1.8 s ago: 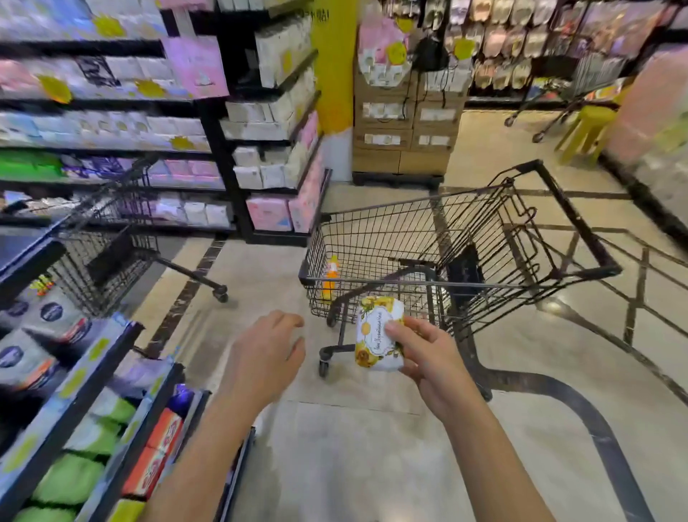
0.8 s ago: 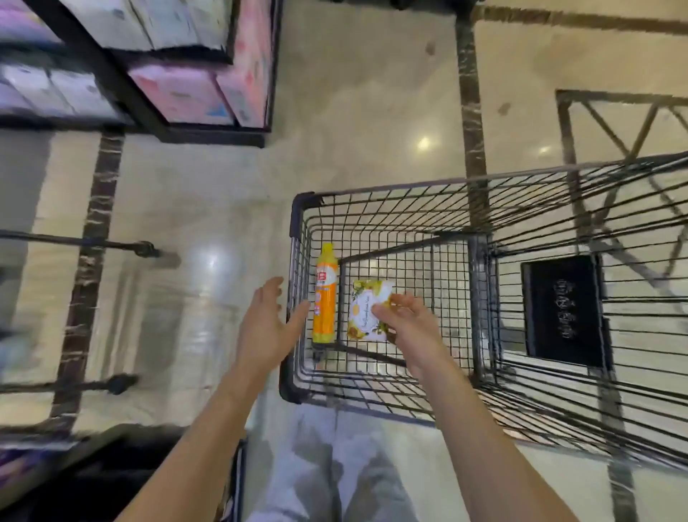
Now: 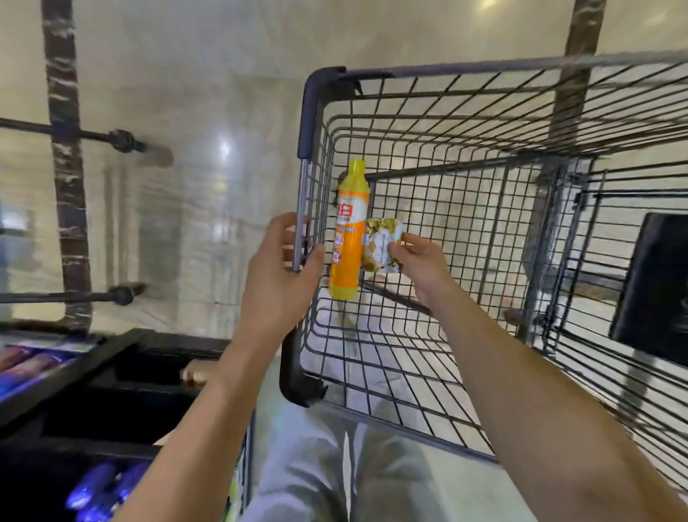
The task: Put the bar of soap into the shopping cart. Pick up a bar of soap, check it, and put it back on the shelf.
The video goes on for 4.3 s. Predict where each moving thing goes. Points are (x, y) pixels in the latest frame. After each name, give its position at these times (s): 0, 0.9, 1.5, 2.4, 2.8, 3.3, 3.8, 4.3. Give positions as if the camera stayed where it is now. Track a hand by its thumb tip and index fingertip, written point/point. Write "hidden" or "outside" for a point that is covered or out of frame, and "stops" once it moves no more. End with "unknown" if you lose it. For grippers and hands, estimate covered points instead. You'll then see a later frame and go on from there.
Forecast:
white soap bar with yellow flowers: (383, 245) outside hidden hidden hidden hidden hidden hidden
left hand: (318, 244)/(307, 218) outside outside outside outside outside outside outside
right hand: (389, 250)/(398, 243) outside outside outside outside unknown

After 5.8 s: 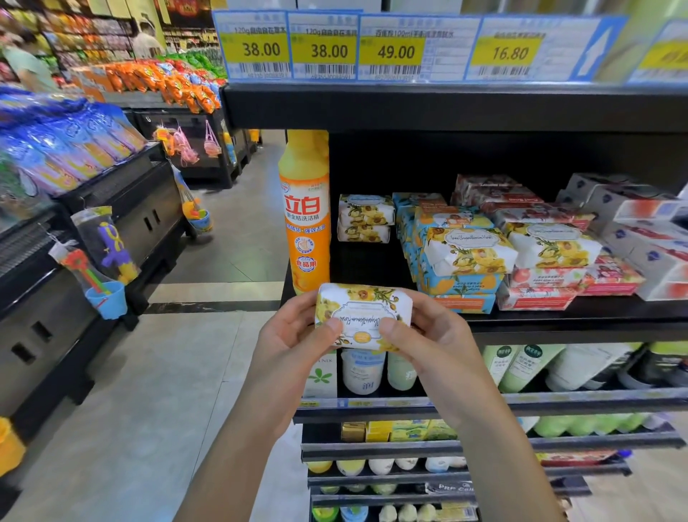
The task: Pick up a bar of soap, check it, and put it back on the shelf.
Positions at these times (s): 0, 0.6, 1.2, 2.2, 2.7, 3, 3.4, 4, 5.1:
white soap bar with yellow flowers: (363, 316) (369, 312) (369, 316) (370, 313) (405, 326) (424, 342) (449, 350) (431, 354) (457, 359)
left hand: (340, 329)/(333, 296) (344, 307)/(340, 303) (345, 320)/(339, 298) (343, 314)/(345, 295) (385, 333)/(373, 301) (407, 355)/(391, 316) (423, 354)/(424, 338) (415, 367)/(400, 339) (439, 370)/(416, 330)
right hand: (383, 325)/(383, 296) (385, 343)/(391, 298) (383, 307)/(380, 302) (382, 346)/(390, 282) (426, 328)/(420, 308) (445, 351)/(442, 322) (470, 375)/(472, 327) (472, 362)/(454, 329) (475, 396)/(486, 323)

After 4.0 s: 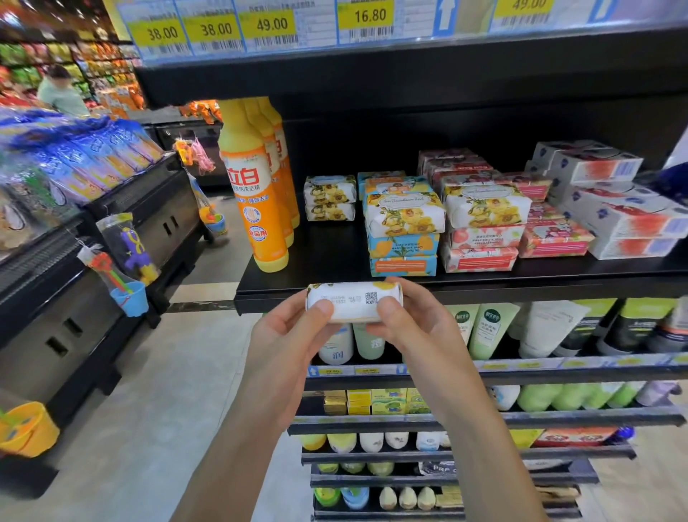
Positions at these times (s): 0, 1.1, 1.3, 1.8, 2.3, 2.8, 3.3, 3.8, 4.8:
white soap bar with yellow flowers: (354, 301) (379, 306) (378, 303) (413, 239) (471, 157) (461, 165) (471, 163) stops
white soap bar with yellow flowers: (330, 189) (330, 189) (330, 189) (330, 189) (330, 189) (330, 189) (330, 189) (327, 189) (336, 259)
left hand: (329, 308)/(331, 292) (354, 312)/(347, 284) (353, 312)/(341, 278) (359, 287)/(342, 242) (336, 300)/(331, 270) (329, 298)/(323, 268) (310, 300)/(301, 278) (310, 297)/(300, 275) (278, 268)/(303, 262)
right hand: (373, 299)/(380, 281) (390, 336)/(402, 271) (362, 339)/(384, 250) (404, 271)/(413, 203) (464, 174)/(472, 131) (454, 161)/(457, 133) (337, 190)/(336, 154) (337, 204)/(344, 182) (355, 296)/(352, 227)

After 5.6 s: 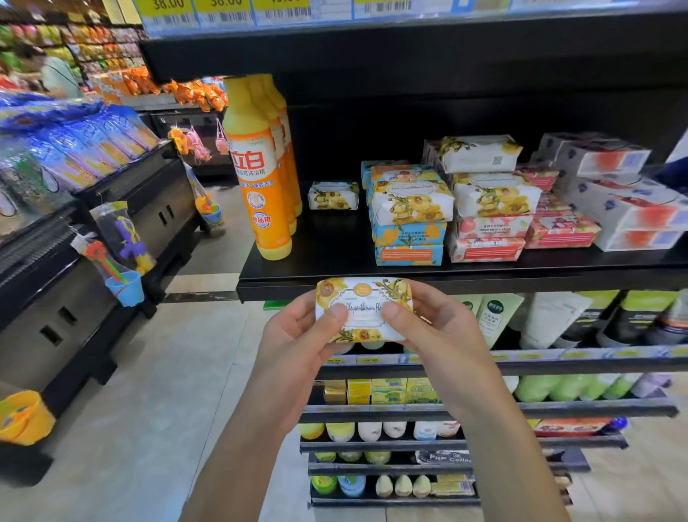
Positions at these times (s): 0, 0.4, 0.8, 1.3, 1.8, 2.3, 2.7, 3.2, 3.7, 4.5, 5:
white soap bar with yellow flowers: (363, 309) (374, 310) (371, 310) (373, 315) (380, 316) (375, 321) (374, 321) (376, 319) (370, 323) (378, 328) (374, 320)
left hand: (346, 313)/(345, 293) (350, 314)/(352, 297) (353, 312)/(350, 299) (358, 322)/(345, 287) (348, 311)/(348, 289) (355, 326)/(353, 304) (357, 334)/(346, 301) (349, 318)/(351, 302) (350, 327)/(350, 315) (360, 324)/(350, 293) (354, 325)/(345, 300)
right hand: (389, 311)/(384, 287) (395, 331)/(401, 287) (386, 337)/(395, 287) (379, 315)/(386, 298) (388, 347)/(399, 285) (381, 352)/(396, 278) (394, 321)/(390, 298) (390, 338)/(399, 296) (379, 353)/(392, 294) (389, 351)/(404, 298) (377, 354)/(393, 276)

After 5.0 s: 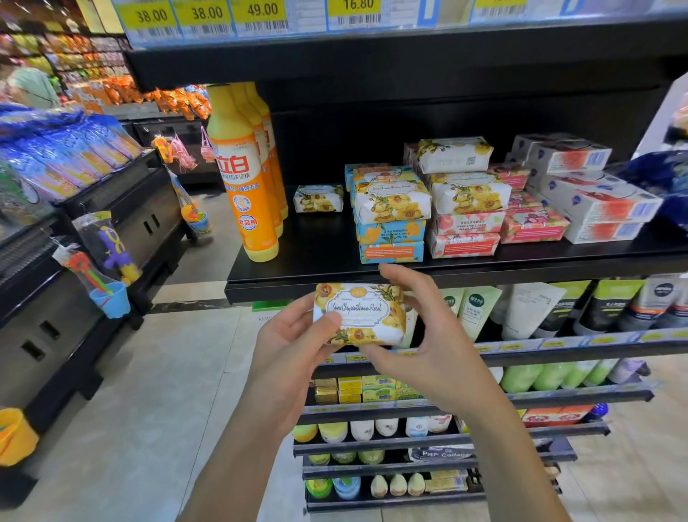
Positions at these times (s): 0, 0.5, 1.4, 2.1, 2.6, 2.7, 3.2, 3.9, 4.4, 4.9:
white soap bar with yellow flowers: (359, 314) (378, 266) (463, 167) (470, 166) stops
white soap bar with yellow flowers: (318, 199) (318, 199) (318, 199) (318, 199) (318, 199) (316, 196) (309, 185) (334, 230) (323, 307) (340, 319)
left hand: (339, 319)/(331, 296) (355, 280)/(344, 245) (327, 290)/(318, 265) (310, 292)/(301, 266) (309, 290)/(300, 265) (310, 291)/(300, 266) (309, 291)/(300, 268) (276, 266)/(277, 248) (300, 301)/(306, 294) (322, 313)/(322, 303)
right hand: (362, 345)/(375, 271) (366, 296)/(376, 236) (455, 174)/(448, 142) (353, 182)/(341, 153) (327, 206)/(327, 173) (326, 211)/(331, 182) (321, 193)/(326, 172) (349, 268)/(347, 201) (336, 325)/(350, 266) (357, 320)/(354, 301)

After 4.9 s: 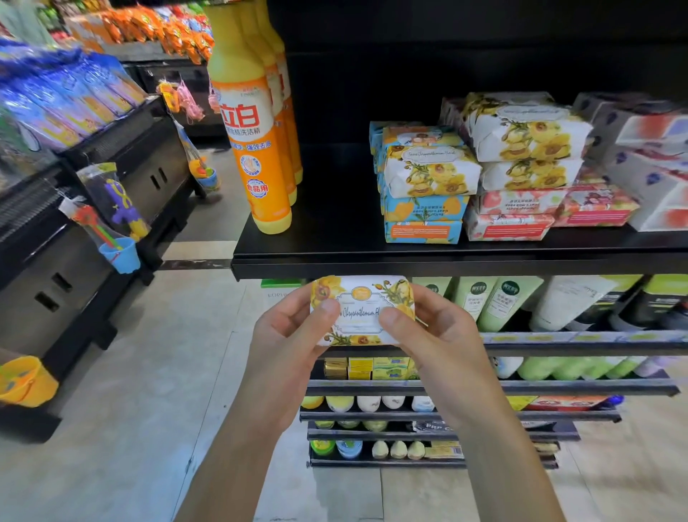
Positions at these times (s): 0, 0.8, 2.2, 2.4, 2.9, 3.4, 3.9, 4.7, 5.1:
white soap bar with yellow flowers: (362, 310) (357, 321) (302, 295) (300, 301) (307, 291) (317, 295) (326, 293) (318, 275) (327, 235)
left hand: (342, 303)/(341, 289) (342, 321)/(337, 307) (279, 300)/(291, 282) (276, 309)/(290, 284) (268, 281)/(295, 282) (292, 290)/(298, 269) (300, 298)/(299, 262) (299, 276)/(289, 243) (284, 273)/(272, 246)
right hand: (385, 317)/(379, 290) (372, 334)/(375, 294) (297, 291)/(315, 274) (307, 300)/(312, 285) (310, 322)/(322, 274) (314, 306)/(337, 260) (332, 320)/(347, 264) (306, 308)/(305, 238) (313, 257)/(317, 193)

